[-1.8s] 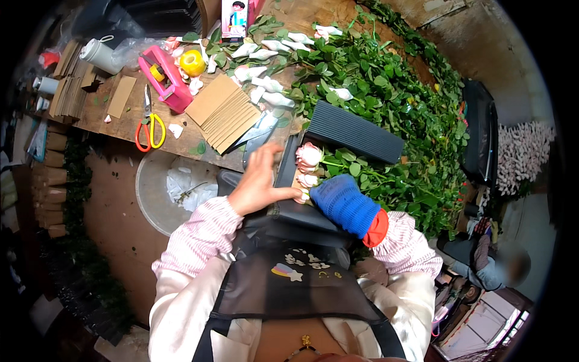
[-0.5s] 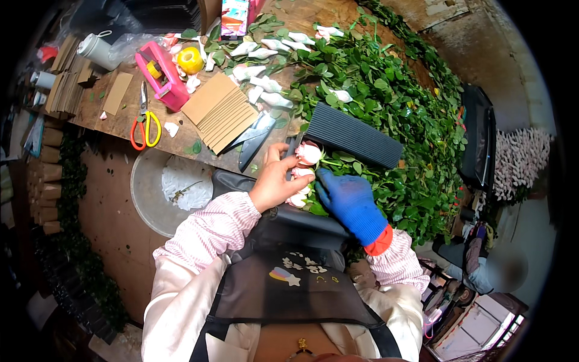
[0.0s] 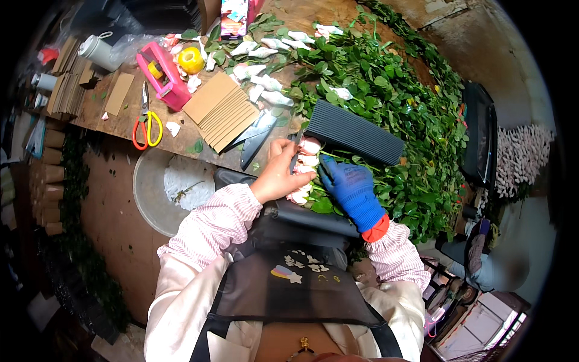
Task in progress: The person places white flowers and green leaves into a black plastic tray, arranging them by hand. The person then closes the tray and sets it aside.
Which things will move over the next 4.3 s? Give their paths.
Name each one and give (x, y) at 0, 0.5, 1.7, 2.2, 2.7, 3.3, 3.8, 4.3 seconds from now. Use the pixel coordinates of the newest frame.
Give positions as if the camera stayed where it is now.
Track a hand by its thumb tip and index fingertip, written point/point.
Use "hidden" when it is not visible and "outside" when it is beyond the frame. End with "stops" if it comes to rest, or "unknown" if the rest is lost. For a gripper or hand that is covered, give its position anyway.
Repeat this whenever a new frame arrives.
black corrugated wrapping sheet: (348, 136) (348, 136) (308, 226) (324, 166) (343, 150) (352, 136) (352, 141) (350, 141)
bunch of pink roses: (326, 176) (325, 175) (345, 172) hidden hidden hidden hidden hidden
brown cardboard piece: (209, 97) (209, 97) (209, 97) (209, 97) (209, 97) (207, 99) (329, 180) (311, 176)
left hand: (311, 175)/(304, 146) (309, 164)/(298, 149) (307, 155)/(291, 142) (281, 147)/(281, 141) (320, 192)/(337, 159) (328, 189)/(341, 169) (317, 191)/(332, 167) (292, 179)/(309, 165)
right hand: (323, 175)/(325, 158) (338, 172)/(336, 152) (346, 264)/(347, 252) (336, 193)/(350, 171) (323, 201)/(332, 189) (219, 118)/(209, 110) (347, 183)/(348, 180) (320, 174)/(324, 178)

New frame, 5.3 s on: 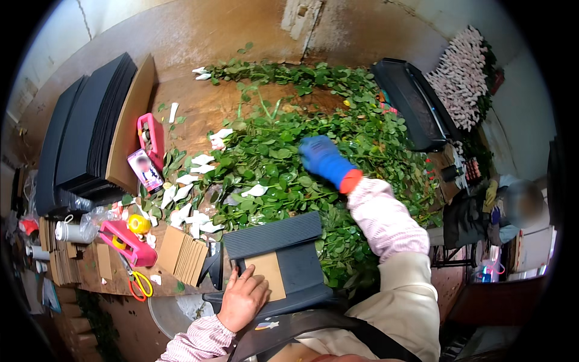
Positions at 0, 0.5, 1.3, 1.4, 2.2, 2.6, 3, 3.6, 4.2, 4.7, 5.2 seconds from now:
black corrugated wrapping sheet: (294, 261) (298, 263) (292, 254) (293, 254) (289, 249) (286, 244) (288, 249) (285, 243) (278, 237) (281, 246) (281, 241)
leafy long-stemmed rose: (280, 145) (305, 146) (333, 272) (315, 278) (315, 278) (315, 278) (315, 278) (315, 278) hidden hidden hidden
leafy long-stemmed rose: hidden hidden hidden (336, 184) (344, 197) (283, 116) (242, 122) (321, 221) (319, 274) stops
leafy long-stemmed rose: hidden hidden hidden hidden hidden hidden hidden (251, 121) (251, 121) (250, 125) (264, 83)
white mesh bud sleeve: hidden (226, 162) (265, 292) (266, 298) (266, 298) (266, 298) (266, 298) (266, 298) (266, 298) hidden hidden
left hand: (267, 293)/(267, 284) (267, 292)/(266, 285) (265, 299)/(264, 287) (265, 301)/(264, 291) (268, 303)/(265, 292) (271, 304)/(271, 294) (269, 302)/(273, 287) (270, 302)/(264, 279) (272, 304)/(270, 283) (273, 301)/(272, 288) (271, 296)/(269, 285)
right hand: (306, 156)/(305, 150) (350, 141)/(345, 132) (387, 251)/(384, 246) (380, 224)/(379, 216) (403, 190)/(391, 172) (306, 85)/(291, 80) (268, 103)/(257, 101) (360, 188)/(345, 178) (351, 225)/(344, 209) (279, 120)/(277, 114) (301, 86)/(301, 81)

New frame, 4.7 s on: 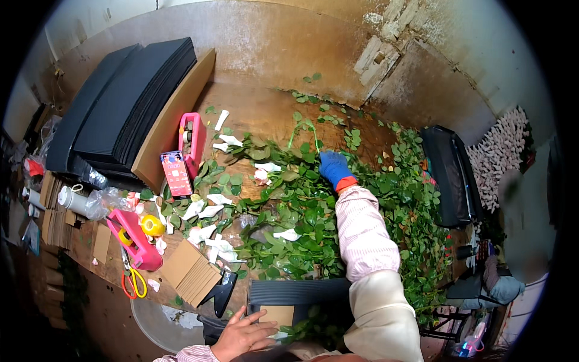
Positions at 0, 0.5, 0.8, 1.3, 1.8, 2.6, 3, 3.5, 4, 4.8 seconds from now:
black corrugated wrapping sheet: (297, 294) (299, 290) (297, 297) (298, 287) (293, 283) (297, 299) (297, 297) (292, 284) (295, 286) (289, 281)
leafy long-stemmed rose: (294, 158) (323, 122) (317, 147) (310, 165) (332, 324) hidden hidden hidden hidden hidden
leafy long-stemmed rose: hidden (288, 156) (288, 156) (288, 156) (288, 156) (330, 135) (326, 154) (335, 303) (322, 309) (322, 309)
left hand: (273, 344)/(276, 332) (274, 340)/(275, 328) (273, 342)/(276, 332) (275, 337)/(274, 327) (265, 334)/(257, 302) (273, 343)/(277, 324) (272, 338)/(275, 323) (271, 324)/(266, 299) (273, 326)/(267, 307) (267, 321)/(267, 304)
right hand: (324, 162)/(324, 155) (359, 136)/(359, 130) (334, 169)/(336, 162) (398, 194)/(398, 179) (389, 308)/(386, 303) (352, 154)/(354, 139) (358, 164)/(358, 157) (382, 305)/(375, 298) (348, 240)/(342, 221) (381, 252)/(385, 228)

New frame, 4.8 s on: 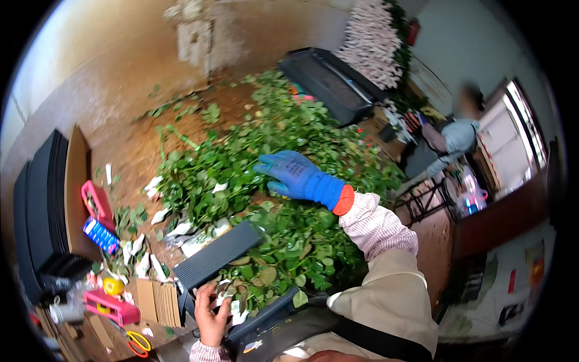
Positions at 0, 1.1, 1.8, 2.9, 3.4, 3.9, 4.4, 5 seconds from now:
black corrugated wrapping sheet: (219, 256) (212, 250) (214, 252) (215, 253) (211, 249) (233, 230) (227, 232) (219, 235)
left hand: (229, 300)/(215, 285) (220, 294)/(208, 278) (220, 294)/(207, 280) (221, 294)/(209, 279) (218, 292)/(205, 276) (261, 281)/(257, 262) (269, 276)/(265, 256) (231, 277)/(223, 258)
right hand: (276, 184)/(261, 162) (369, 147)/(380, 130) (265, 287)/(259, 266) (256, 293)/(245, 277) (250, 292)/(241, 276) (255, 287)/(248, 280) (249, 291)/(246, 281) (235, 291)/(231, 279)

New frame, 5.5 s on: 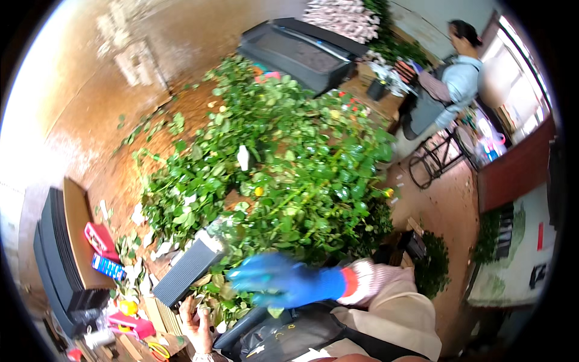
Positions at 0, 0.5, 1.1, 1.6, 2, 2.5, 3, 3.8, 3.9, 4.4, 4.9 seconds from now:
black corrugated wrapping sheet: (188, 271) (201, 283) (189, 277) (187, 272) stops
leafy long-stemmed rose: (240, 118) (242, 116) (209, 101) (231, 250) (201, 284) (227, 271) (218, 272) (215, 265) (216, 264) (213, 270) (216, 269)
white mesh bud sleeve: (242, 157) (242, 157) (183, 157) (206, 274) (196, 289) (200, 285) (192, 317) hidden hidden hidden hidden
white mesh bud sleeve: hidden hidden hidden hidden hidden (212, 321) (212, 321) (212, 321) (212, 321) (213, 319) (186, 336)
white mesh bud sleeve: hidden hidden hidden hidden hidden hidden (197, 318) (197, 318) (199, 317) (209, 350) (193, 358)
left hand: (206, 313)/(190, 300) (217, 322)/(206, 309) (214, 313)/(197, 300) (214, 302)/(200, 297) (213, 306)/(197, 300) (196, 305)/(195, 302) (172, 327)/(175, 326) (191, 316)/(193, 318) (201, 312)/(202, 313) (208, 324)/(206, 326) (186, 337)/(190, 341)
right hand: (255, 298)/(232, 284) (246, 105)/(233, 104) (246, 79)/(224, 77) (260, 238)/(242, 236) (214, 297)/(197, 281) (216, 289)/(216, 280) (214, 288)/(213, 277) (227, 294)/(212, 272) (229, 293)/(212, 271) (237, 303)/(207, 274) (236, 299)/(209, 274)

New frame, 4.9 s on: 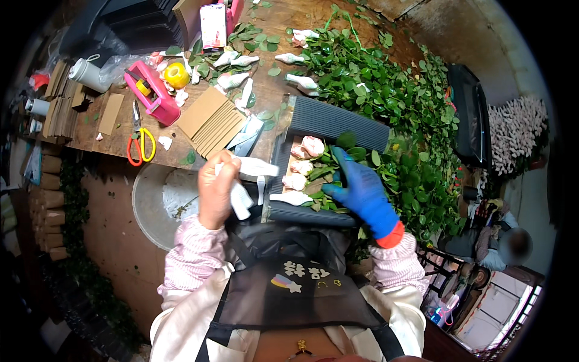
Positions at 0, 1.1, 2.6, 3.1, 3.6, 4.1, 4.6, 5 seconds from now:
brown cardboard piece: (201, 110) (201, 110) (201, 110) (201, 110) (201, 110) (206, 106) (237, 124) (348, 172)
leafy long-stemmed rose: (353, 154) (351, 153) (351, 155) (340, 149) (331, 151) (321, 152) stops
left hand: (242, 166)/(240, 174) (295, 204)/(283, 153) (304, 174)/(295, 149) (306, 166)/(298, 152) (309, 164)/(302, 150) (214, 125)/(195, 105) (247, 151)/(210, 111) (272, 176)/(264, 148)
right hand: (328, 190)/(337, 148) (319, 205)/(319, 199) (317, 173)/(328, 174) (327, 171)/(323, 146) (324, 166)/(323, 148) (341, 174)/(339, 153) (309, 192)/(309, 170) (355, 172)/(349, 171)

